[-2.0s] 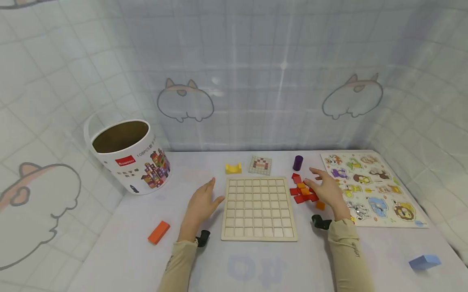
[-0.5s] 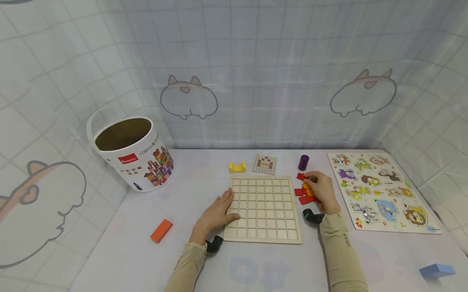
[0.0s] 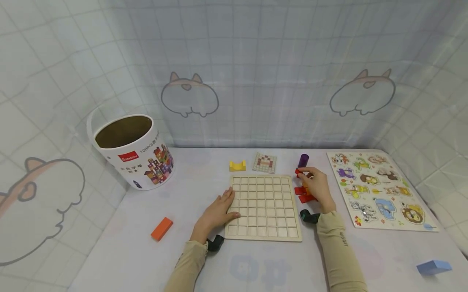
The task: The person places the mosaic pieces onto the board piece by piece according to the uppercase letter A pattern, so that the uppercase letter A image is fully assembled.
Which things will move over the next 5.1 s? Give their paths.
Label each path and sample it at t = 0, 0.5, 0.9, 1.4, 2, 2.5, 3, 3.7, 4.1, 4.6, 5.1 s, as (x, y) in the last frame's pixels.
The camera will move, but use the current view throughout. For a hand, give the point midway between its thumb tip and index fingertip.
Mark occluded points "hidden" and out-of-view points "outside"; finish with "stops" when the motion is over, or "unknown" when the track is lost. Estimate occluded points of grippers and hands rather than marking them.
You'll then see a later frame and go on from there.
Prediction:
red square mosaic tile: (298, 171) (276, 169) (264, 175) (260, 180) stops
right hand: (294, 173) (270, 171) (258, 177) (254, 180) (257, 177) (302, 171) (314, 178) (300, 185) (300, 185) (307, 182) (305, 181)

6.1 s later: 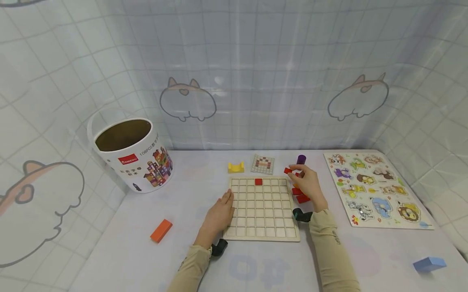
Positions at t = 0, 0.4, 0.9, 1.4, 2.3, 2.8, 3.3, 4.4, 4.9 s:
red square mosaic tile: (287, 170) (268, 173) (251, 183) (250, 188) stops
right hand: (284, 171) (264, 173) (246, 184) (245, 188) (245, 187) (280, 174) (315, 181) (309, 186) (306, 186)

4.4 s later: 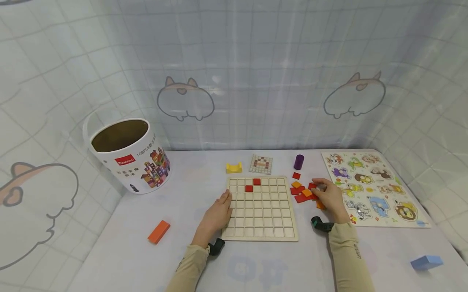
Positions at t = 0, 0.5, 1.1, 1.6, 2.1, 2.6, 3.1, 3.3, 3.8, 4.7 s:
red square mosaic tile: (312, 187) (311, 185) (300, 177) (282, 172) (265, 177) (264, 183) (265, 187) stops
right hand: (307, 186) (305, 186) (296, 178) (275, 174) (259, 179) (258, 186) (258, 189) (259, 190) (259, 189) (291, 176)

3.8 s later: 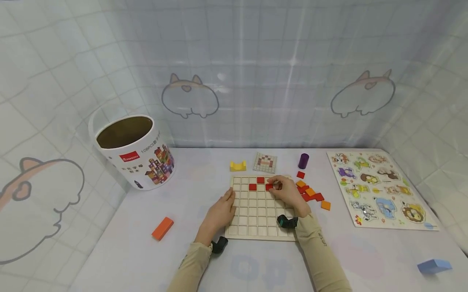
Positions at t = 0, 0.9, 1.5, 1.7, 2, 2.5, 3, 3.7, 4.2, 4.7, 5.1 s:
orange square mosaic tile: (301, 184) (301, 184) (300, 184) (301, 183) (301, 183) (301, 178) (291, 172) (265, 184) (254, 197) (253, 203) (253, 203)
right hand: (263, 188) (295, 176) (296, 183) (297, 183) (298, 183) (298, 179) (287, 174) (261, 186) (248, 199) (247, 204) (246, 205)

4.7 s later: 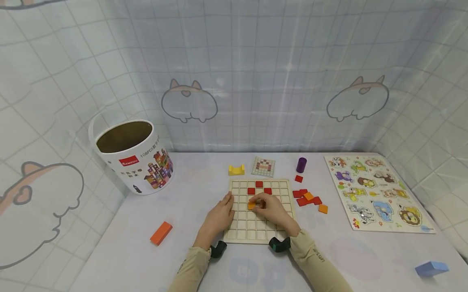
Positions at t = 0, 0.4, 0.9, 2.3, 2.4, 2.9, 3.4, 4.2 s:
orange square mosaic tile: (309, 196) (309, 196) (309, 196) (308, 196) (308, 196) (308, 197) (307, 196) (297, 188)
right hand: (245, 207) (244, 208) (254, 199) (305, 192) (305, 193) (303, 196) (304, 195) (294, 188)

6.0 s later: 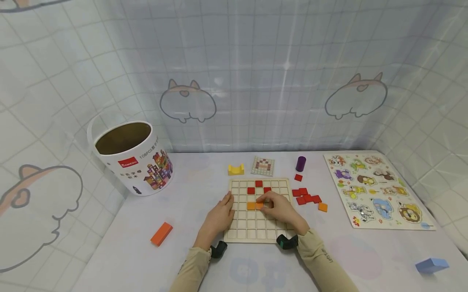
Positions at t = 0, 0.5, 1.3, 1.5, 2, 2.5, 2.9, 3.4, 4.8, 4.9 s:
orange square mosaic tile: (322, 207) (322, 207) (322, 207) (322, 207) (322, 207) (322, 207) (320, 202) (305, 191) (270, 203) (270, 205)
right hand: (253, 208) (254, 207) (290, 193) (304, 195) (319, 204) (318, 205) (314, 202) (300, 190) (263, 204) (263, 205)

